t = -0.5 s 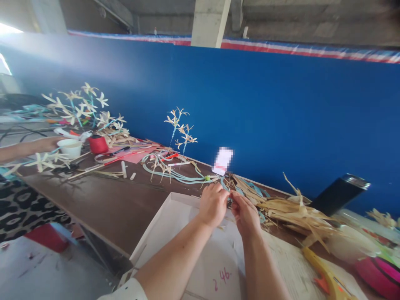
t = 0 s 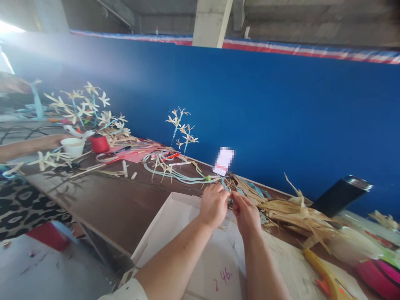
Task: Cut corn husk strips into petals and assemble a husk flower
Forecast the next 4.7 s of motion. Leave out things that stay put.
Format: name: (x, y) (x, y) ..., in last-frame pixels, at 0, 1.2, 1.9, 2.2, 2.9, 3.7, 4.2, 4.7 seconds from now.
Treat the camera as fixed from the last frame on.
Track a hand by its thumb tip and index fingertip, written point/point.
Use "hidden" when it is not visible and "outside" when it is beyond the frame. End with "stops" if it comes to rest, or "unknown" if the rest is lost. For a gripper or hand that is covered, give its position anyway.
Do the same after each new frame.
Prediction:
left hand: (229, 195)/(228, 199) (231, 205)/(229, 203) (234, 204)/(231, 210) (233, 204)/(231, 210) (231, 201)/(231, 197) (230, 200)/(231, 202) (233, 198)/(230, 203) (234, 198)/(230, 202)
right hand: (235, 193)/(234, 192) (239, 194)/(237, 195) (241, 196)/(239, 196) (242, 196)/(239, 196) (243, 195)/(240, 194) (242, 194)/(239, 194) (243, 194)/(241, 194) (245, 195)/(243, 195)

